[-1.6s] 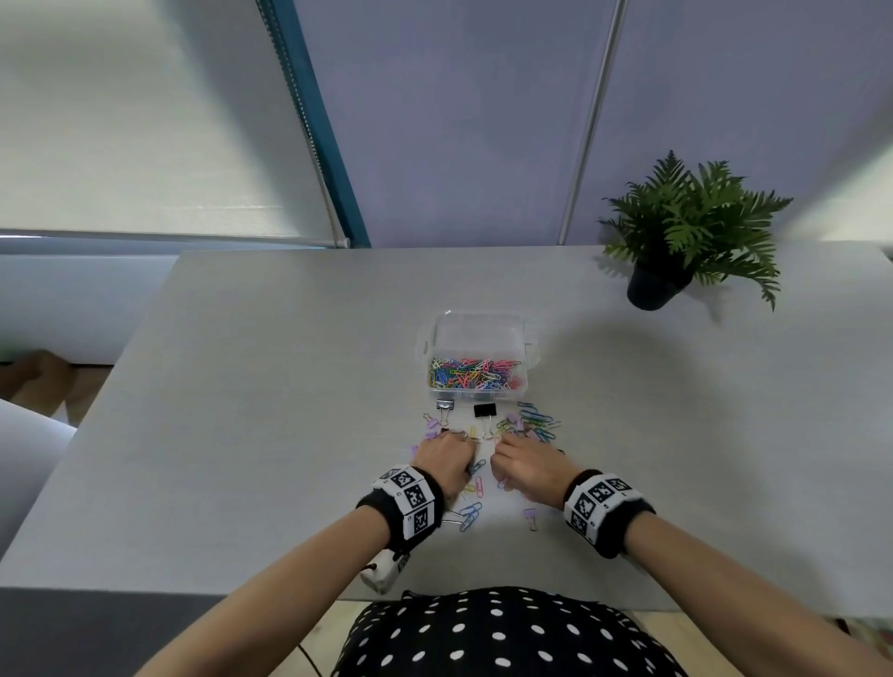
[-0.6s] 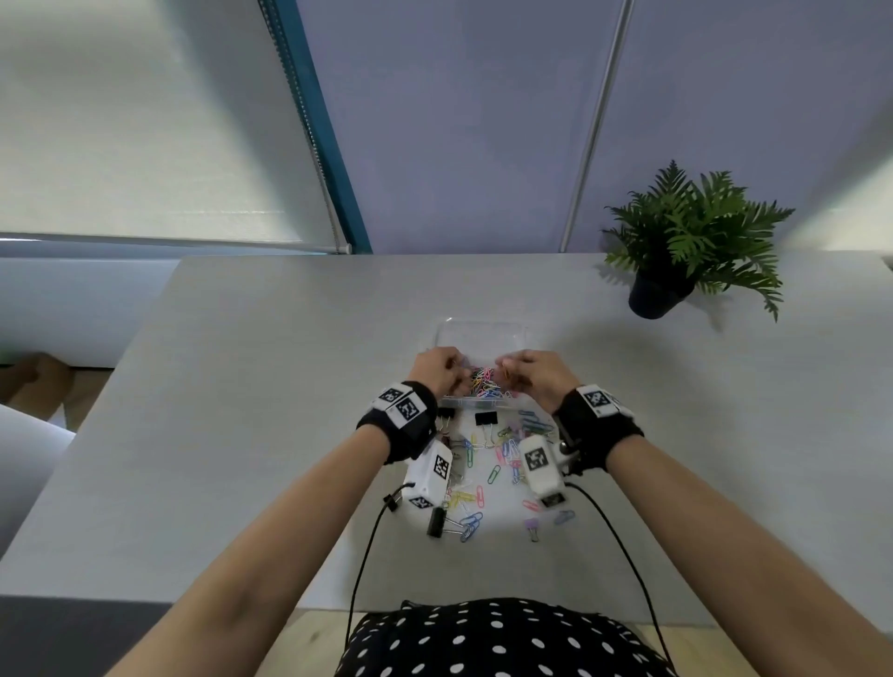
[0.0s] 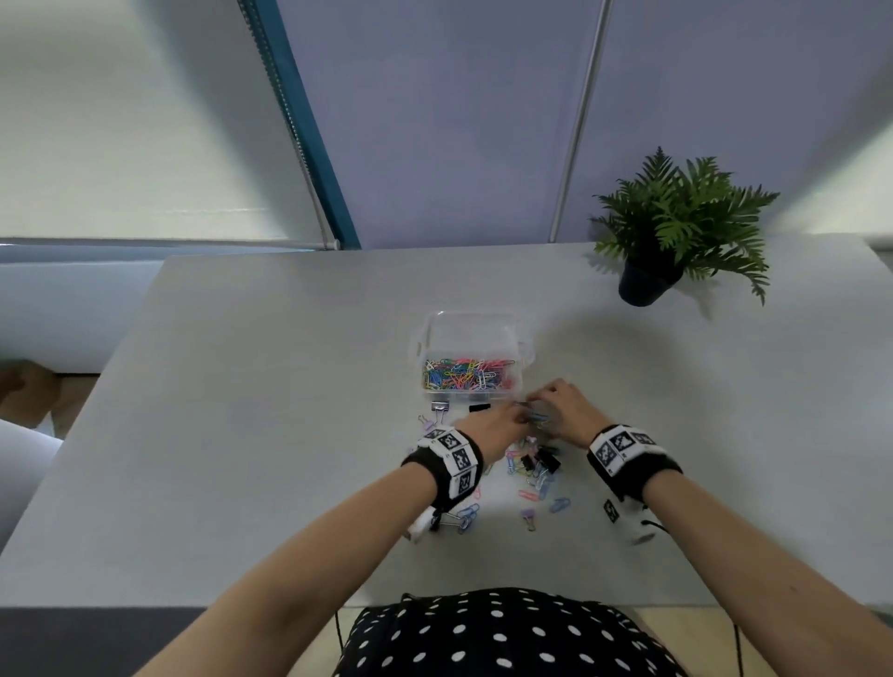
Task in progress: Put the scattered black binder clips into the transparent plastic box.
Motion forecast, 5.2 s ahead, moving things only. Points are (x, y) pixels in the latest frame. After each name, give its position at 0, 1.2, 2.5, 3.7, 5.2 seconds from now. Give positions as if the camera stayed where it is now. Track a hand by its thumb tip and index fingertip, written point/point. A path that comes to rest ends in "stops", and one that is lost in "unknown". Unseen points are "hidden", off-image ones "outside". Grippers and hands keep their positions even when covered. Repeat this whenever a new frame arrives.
bunch of blue and green paper clips: (537, 415) (537, 446) hidden hidden hidden
left hand: (511, 440)/(534, 428) (519, 450)/(518, 440) (493, 430)/(502, 421) (503, 449)/(511, 429) (465, 380)/(474, 375)
right hand: (540, 429)/(532, 401) (553, 453)/(550, 445) (556, 431)/(559, 420) (534, 447)/(532, 441) (521, 395)/(510, 389)

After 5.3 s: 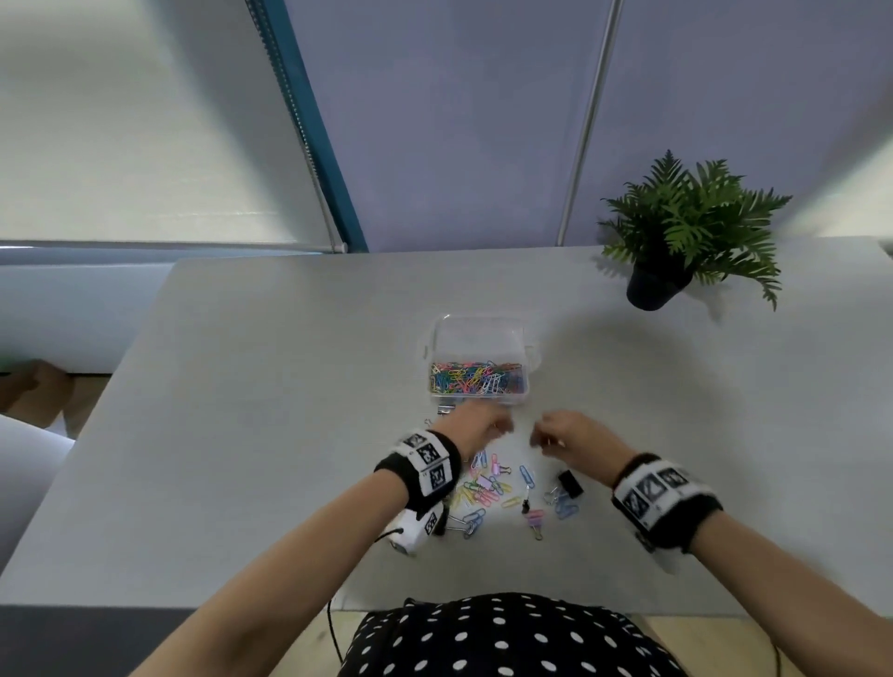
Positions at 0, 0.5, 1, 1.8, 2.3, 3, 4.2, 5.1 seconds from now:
large black binder clip: (568, 484) (567, 479) (558, 442) stops
left hand: (500, 427)/(509, 427) (520, 459)/(523, 454) (523, 463)/(517, 469) (455, 391)/(456, 388) (438, 357)/(445, 353) (472, 488)/(475, 493) (472, 478)/(470, 466) (458, 444)/(458, 444)
right hand: (546, 446)/(535, 442) (572, 489)/(562, 468) (575, 505)/(556, 472) (561, 500)/(558, 496) (547, 447)/(537, 442) (561, 502)/(555, 486) (512, 481)/(504, 461) (517, 457)/(515, 449)

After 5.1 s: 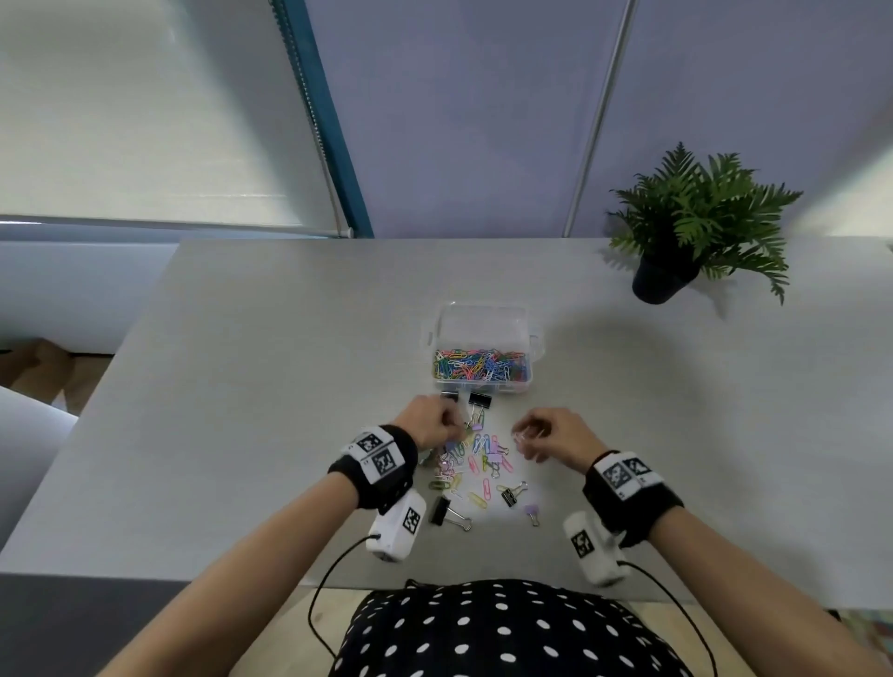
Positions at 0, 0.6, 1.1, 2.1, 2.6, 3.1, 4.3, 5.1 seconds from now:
left hand: (461, 430)/(461, 430) (434, 347)/(448, 351) (456, 429)/(465, 433) (477, 462)/(488, 438) (477, 466)/(486, 443) (473, 459)/(475, 458) (456, 443)/(460, 442) (460, 456)/(466, 443)
right hand: (519, 444)/(517, 436) (516, 357)/(508, 354) (493, 457)/(488, 440) (517, 466)/(493, 437) (499, 460)/(493, 440) (498, 448)/(495, 441) (498, 469)/(492, 445) (488, 464)/(482, 457)

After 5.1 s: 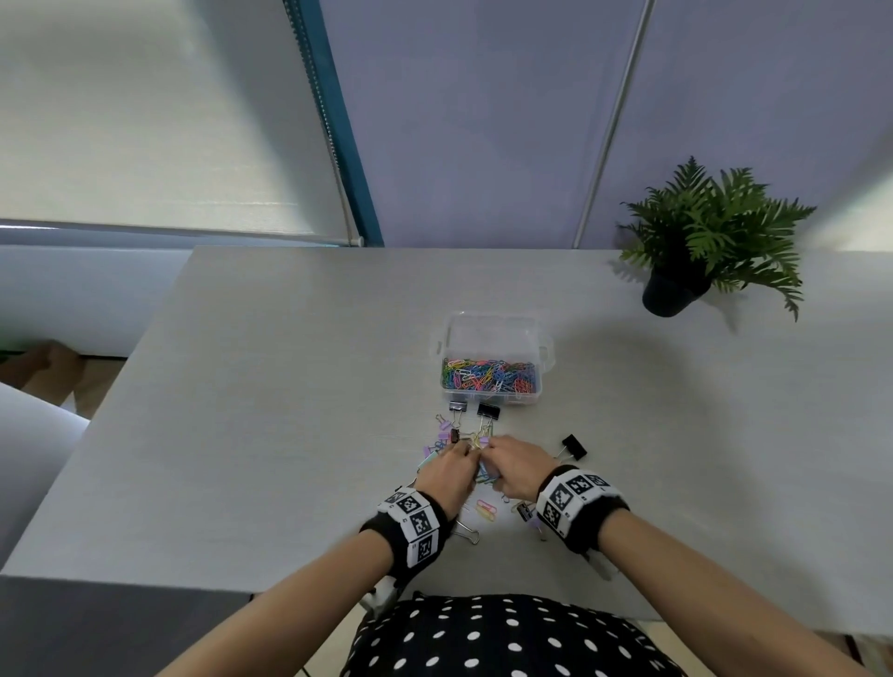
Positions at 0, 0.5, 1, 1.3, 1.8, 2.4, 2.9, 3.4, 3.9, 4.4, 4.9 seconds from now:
left hand: (468, 467)/(474, 455) (476, 473)/(485, 459) (479, 476)/(488, 449) (478, 472)/(486, 461) (467, 364)/(471, 365) (450, 444)/(454, 453) (448, 491)/(455, 472) (445, 491)/(447, 485) (457, 401)/(456, 400) (452, 372)/(464, 367) (432, 470)/(437, 449)
right hand: (496, 476)/(491, 469) (518, 456)/(532, 449) (520, 368)/(522, 362) (530, 386)/(523, 374) (478, 515)/(482, 462) (494, 488)/(490, 481) (469, 502)/(469, 477) (489, 488)/(473, 488) (510, 396)/(509, 393) (529, 364)/(511, 360) (509, 459)/(505, 452)

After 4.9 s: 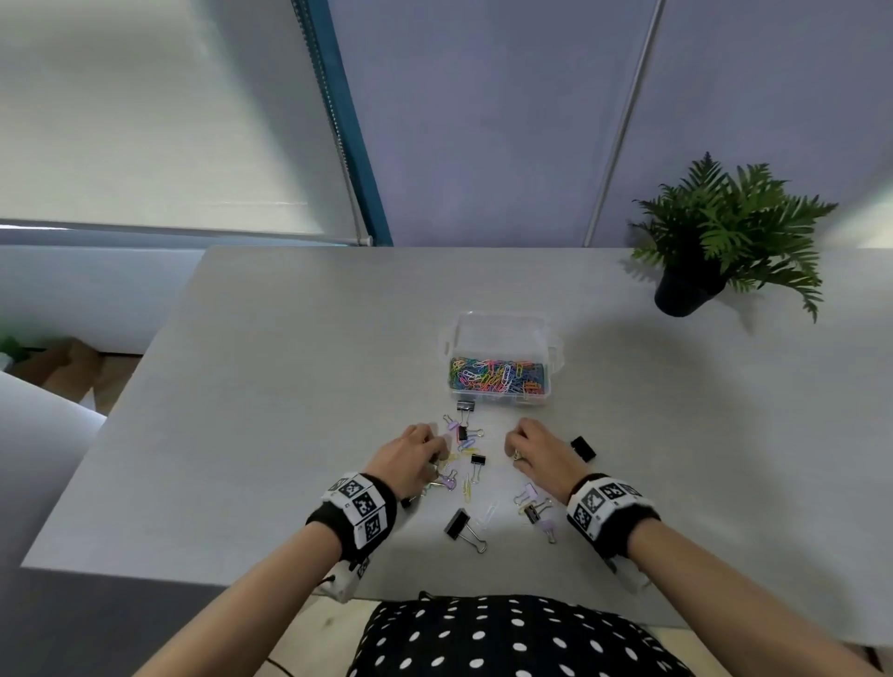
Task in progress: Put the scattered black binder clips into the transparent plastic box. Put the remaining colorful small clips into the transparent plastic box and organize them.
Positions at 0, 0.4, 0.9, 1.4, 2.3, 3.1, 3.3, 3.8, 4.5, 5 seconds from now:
large black binder clip: (495, 412) (495, 412) (495, 412) (495, 412) (495, 412) (495, 412) (495, 412) (544, 423) (529, 435) (530, 441)
small black binder clip: (477, 459) (477, 459) (488, 461) (519, 465) (505, 498) stops
left hand: (439, 470)/(444, 449) (456, 458)/(456, 423) (451, 459)/(452, 452) (454, 450)/(451, 444) (456, 468)/(476, 449) (471, 350)/(484, 353) (466, 360)/(483, 354) (453, 483)/(470, 476) (483, 464)/(492, 458) (483, 487)/(489, 480)
right hand: (517, 460)/(513, 453) (503, 447)/(487, 438) (482, 477)/(482, 452) (512, 458)/(506, 454) (509, 458)/(504, 458) (523, 348)/(515, 355) (540, 360)/(523, 362) (540, 475)/(531, 444) (530, 476)/(527, 457) (548, 475)/(531, 473)

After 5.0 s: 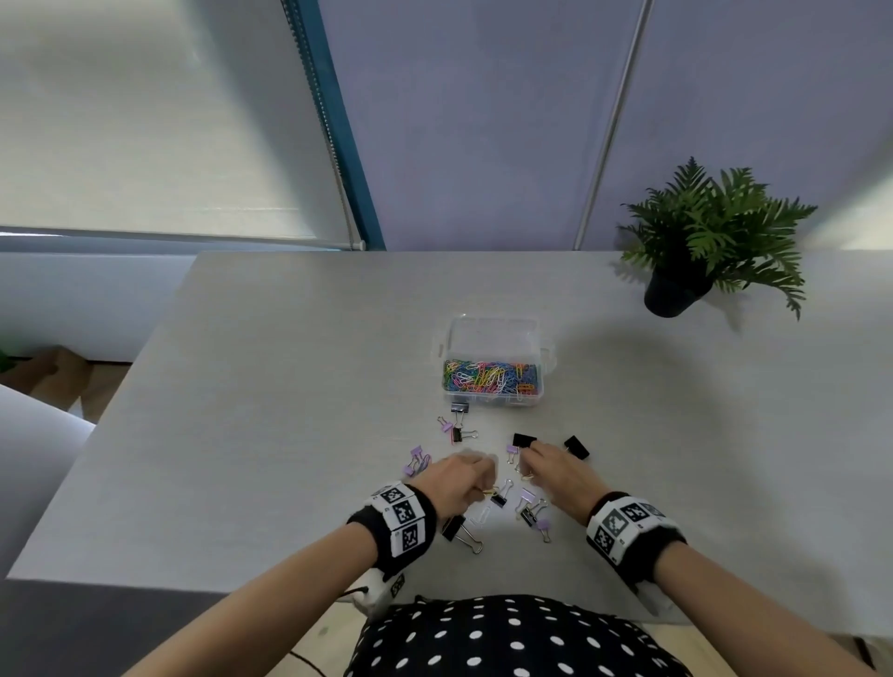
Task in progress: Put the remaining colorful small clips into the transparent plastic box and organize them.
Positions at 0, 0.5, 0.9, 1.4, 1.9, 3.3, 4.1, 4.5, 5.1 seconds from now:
small black binder clip: (527, 516) (545, 509) (551, 507) (559, 503) (559, 503) (559, 503) hidden hidden hidden
left hand: (478, 488)/(485, 481) (475, 509)/(484, 506) (477, 481)/(477, 478) (478, 491)/(490, 481) (474, 495)/(492, 473) (439, 522)/(439, 473) (417, 481)/(414, 473) (417, 477)/(412, 463) (433, 459)/(433, 447)
right hand: (542, 475)/(526, 473) (580, 517)/(554, 519) (554, 550)/(535, 522) (547, 483)/(546, 482) (545, 493)/(536, 479) (469, 511)/(470, 498) (443, 472)/(435, 479) (429, 480)/(433, 464) (461, 486)/(452, 482)

